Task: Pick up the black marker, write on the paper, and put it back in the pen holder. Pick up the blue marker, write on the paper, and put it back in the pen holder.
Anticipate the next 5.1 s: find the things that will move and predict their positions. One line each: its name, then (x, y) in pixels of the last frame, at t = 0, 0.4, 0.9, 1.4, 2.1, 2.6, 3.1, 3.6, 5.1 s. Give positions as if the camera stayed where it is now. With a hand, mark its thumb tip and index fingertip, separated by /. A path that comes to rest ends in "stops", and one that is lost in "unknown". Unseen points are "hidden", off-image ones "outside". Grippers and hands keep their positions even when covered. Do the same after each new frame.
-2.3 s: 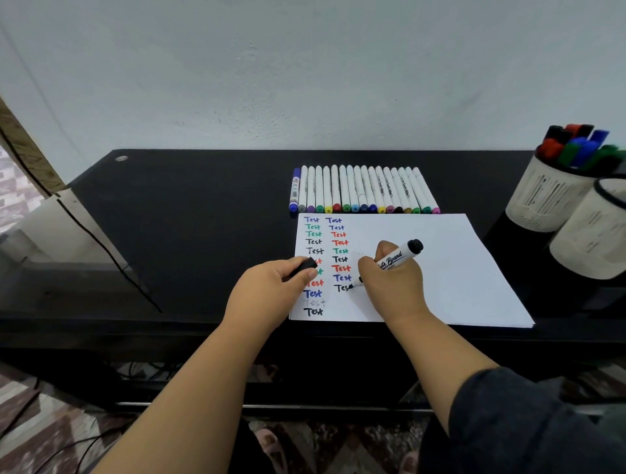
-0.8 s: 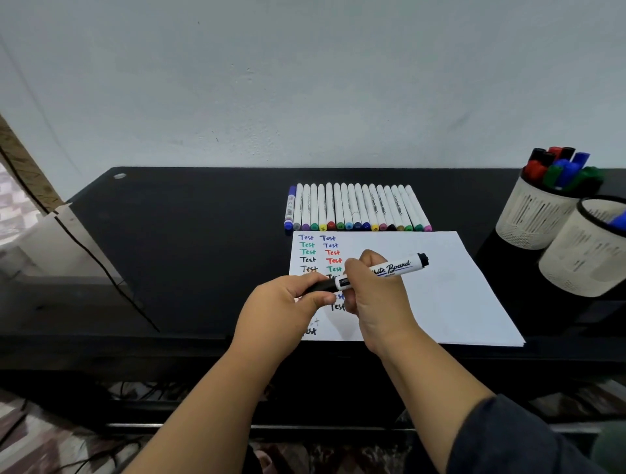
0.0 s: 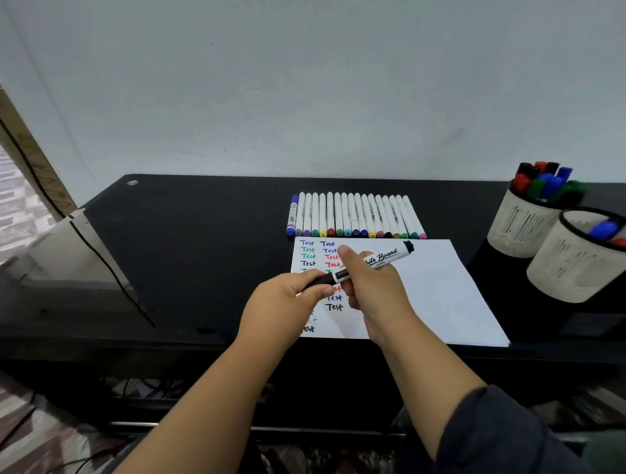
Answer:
black whiteboard marker: (366, 264) (391, 252) (523, 215) (589, 211) (588, 221) (592, 226) (595, 231) stops
black marker cap: (321, 281) (350, 267) (501, 215) (588, 198) (586, 215) (591, 223) (596, 230) stops
blue whiteboard marker: (292, 215) (292, 215) (292, 215) (292, 215) (292, 215) (292, 215) (292, 215) (292, 215) (282, 224)
blue marker cap: (294, 198) (294, 198) (294, 198) (294, 198) (294, 198) (294, 198) (294, 198) (294, 198) (287, 209)
left hand: (332, 281)/(342, 276) (363, 266)/(354, 255) (474, 210)/(462, 207) (444, 266)/(425, 244) (442, 266)/(424, 243) (444, 265)/(426, 244) (366, 273)/(354, 253) (253, 267)/(244, 247) (247, 264)/(240, 244)
right hand: (339, 248)/(342, 268) (409, 228)/(424, 213) (515, 224)/(507, 207) (579, 208)/(581, 212) (570, 208)/(586, 200) (569, 210)/(570, 214) (434, 217)/(442, 232) (309, 250)/(311, 252) (294, 240)/(274, 231)

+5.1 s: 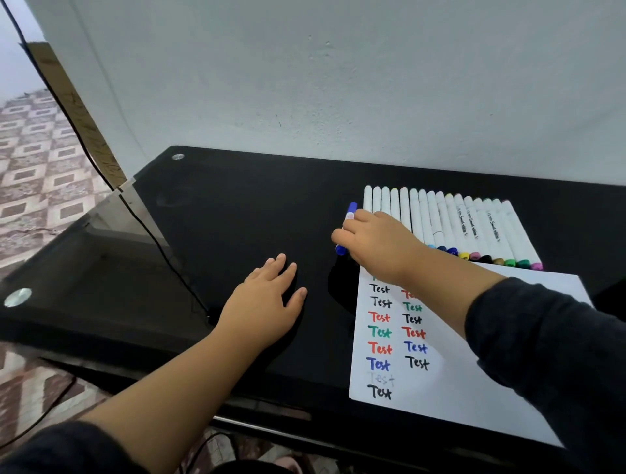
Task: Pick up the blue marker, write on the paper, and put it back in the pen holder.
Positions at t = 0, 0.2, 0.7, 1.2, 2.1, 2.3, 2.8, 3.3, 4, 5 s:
blue whiteboard marker: (346, 229) (350, 230) (392, 287) (449, 315) (515, 310) (507, 332) (479, 349) (477, 352) (485, 354) (517, 347)
blue marker cap: (352, 208) (341, 219) (345, 299) (388, 330) (367, 329) (366, 326) (360, 316) (358, 313) (361, 315) (382, 338)
left hand: (303, 282)/(296, 252) (304, 283)/(294, 254) (358, 310)/(347, 269) (408, 352)/(395, 311) (384, 360)/(375, 335) (388, 354)/(371, 317) (376, 337)/(364, 305) (374, 334)/(360, 302) (375, 338)/(364, 305) (402, 366)/(399, 331)
right hand: (362, 254)/(339, 240) (357, 250)/(354, 239) (426, 275)/(440, 278) (432, 304)/(420, 304) (493, 302)/(495, 326) (460, 310)/(479, 339) (440, 339)/(476, 367) (439, 345)/(476, 372) (452, 350)/(488, 374) (471, 332)/(513, 363)

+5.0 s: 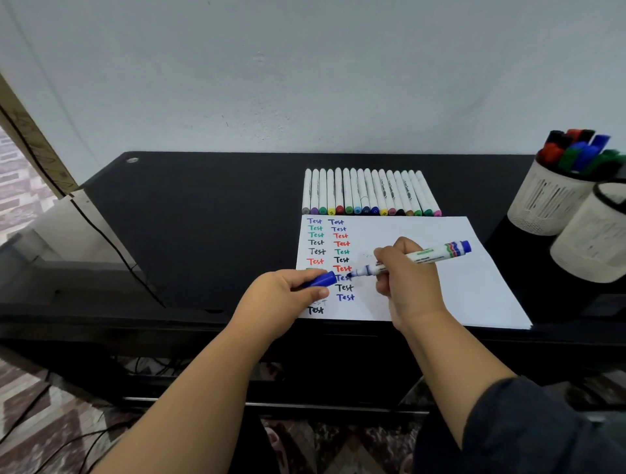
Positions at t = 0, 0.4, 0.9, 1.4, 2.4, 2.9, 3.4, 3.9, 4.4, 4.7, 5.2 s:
blue whiteboard marker: (411, 260) (384, 263) (380, 250) (374, 247) (530, 195) outside outside outside (623, 187) outside outside
blue marker cap: (321, 281) (336, 285) (333, 270) (332, 272) (528, 196) outside outside outside (622, 183) outside outside
left hand: (326, 283)/(326, 262) (341, 289)/(341, 265) (337, 272)/(333, 253) (335, 274)/(331, 258) (443, 197)/(425, 190) (437, 246)/(416, 219) (433, 247)/(413, 221) (433, 247)/(412, 222) (432, 248)/(412, 222) (433, 248)/(412, 223) (435, 246)/(416, 219)
right hand: (376, 252)/(398, 262) (350, 246)/(371, 267) (364, 241)/(374, 253) (353, 238)/(353, 247) (527, 199)/(517, 181) outside (622, 170)/(623, 179) (617, 166)/(625, 176) (611, 177)/(617, 165) (602, 180)/(611, 179) (499, 206)/(511, 202)

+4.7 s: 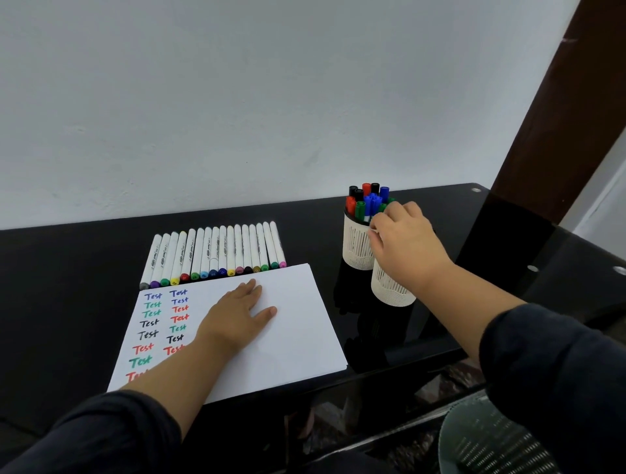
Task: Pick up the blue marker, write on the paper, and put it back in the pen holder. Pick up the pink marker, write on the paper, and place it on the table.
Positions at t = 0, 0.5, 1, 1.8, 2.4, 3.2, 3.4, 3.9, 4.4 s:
white marker with pink ends: (278, 244) (278, 244) (277, 244) (291, 249) (277, 294) (213, 326) (215, 330) (205, 328) (200, 330)
white cap with pink tip: hidden hidden hidden (272, 233) (236, 301) (151, 373) (158, 378) (145, 387) (133, 387)
left hand: (272, 303)/(257, 279) (273, 301)/(259, 275) (273, 299)/(260, 271) (273, 303)/(260, 277) (238, 310)/(236, 301) (155, 376)/(160, 357) (164, 380)/(170, 363) (150, 390)/(147, 412) (136, 388)/(134, 407)
right hand: (373, 231)/(381, 228) (318, 256)/(326, 251) (282, 253)/(275, 249) (303, 254)/(300, 249) (318, 285)/(310, 289) (178, 327)/(175, 344) (171, 334)/(167, 351) (156, 342)/(147, 366) (151, 339)/(145, 366)

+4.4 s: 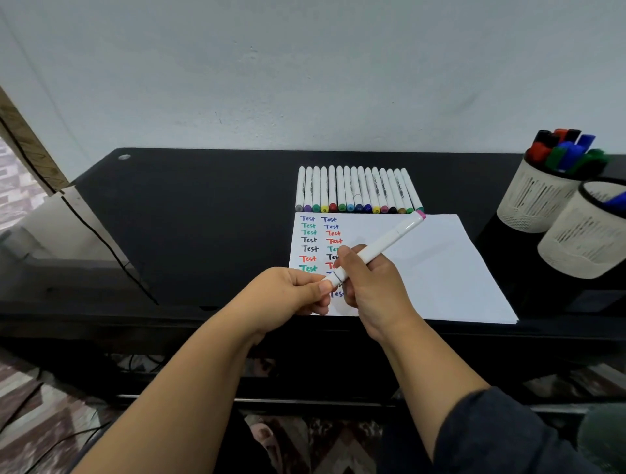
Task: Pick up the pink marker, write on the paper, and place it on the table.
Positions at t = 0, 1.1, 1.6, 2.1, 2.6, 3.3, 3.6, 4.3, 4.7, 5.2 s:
white marker with pink ends: (375, 249) (386, 275) (396, 272) (397, 273) (400, 272) (390, 265) (385, 261) (381, 253) (373, 246) (378, 230)
white cap with pink tip: (331, 281) (303, 269) (303, 269) (304, 271) (304, 272) (329, 284) (321, 274) (325, 270) (318, 264) (338, 228)
left hand: (330, 282)/(334, 297) (305, 268)/(303, 256) (305, 268)/(302, 256) (306, 269)/(304, 256) (307, 270)/(306, 257) (336, 286)/(341, 268) (332, 277)/(333, 260) (332, 269)/(337, 255) (327, 262)/(333, 252) (347, 219)/(351, 204)
right hand: (340, 246)/(341, 265) (341, 269)/(365, 284) (352, 274)/(371, 283) (354, 274)/(371, 282) (360, 272)/(378, 280) (345, 252)/(368, 271) (351, 243)/(355, 262) (348, 245)/(362, 256) (363, 227)/(368, 244) (392, 229)/(388, 224)

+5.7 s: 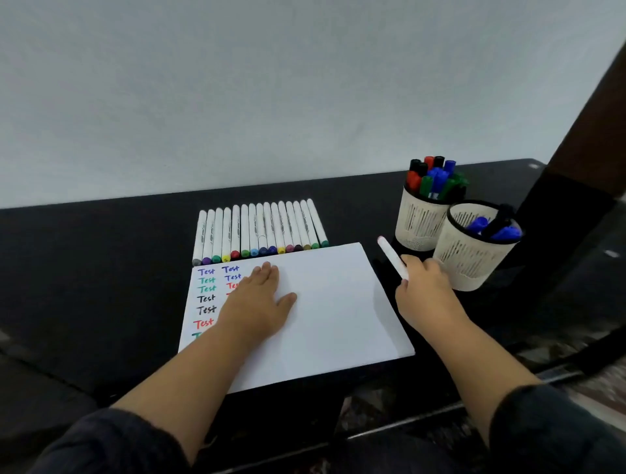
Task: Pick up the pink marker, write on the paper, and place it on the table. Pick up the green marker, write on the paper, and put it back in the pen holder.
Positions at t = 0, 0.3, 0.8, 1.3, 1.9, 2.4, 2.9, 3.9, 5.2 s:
white marker with green ends: (317, 222) (317, 222) (317, 222) (318, 223) (325, 222) (328, 231) (296, 283) (316, 286) (296, 321)
white cap with green tip: hidden hidden hidden hidden (314, 204) (299, 220) (256, 313) (199, 363) (191, 347)
left hand: (292, 287)/(272, 257) (292, 288)/(274, 259) (291, 287)/(274, 259) (291, 284)/(276, 255) (291, 285)/(276, 255) (296, 282)/(272, 243) (264, 309)/(261, 292) (204, 364)/(210, 382) (194, 348)/(194, 324)
right hand: (406, 279)/(403, 253) (412, 286)/(403, 253) (390, 269)/(390, 251) (336, 239)/(324, 225) (332, 231)/(335, 229) (356, 237)/(351, 230) (331, 247)/(320, 256) (269, 290)/(269, 307) (242, 337)/(261, 350)

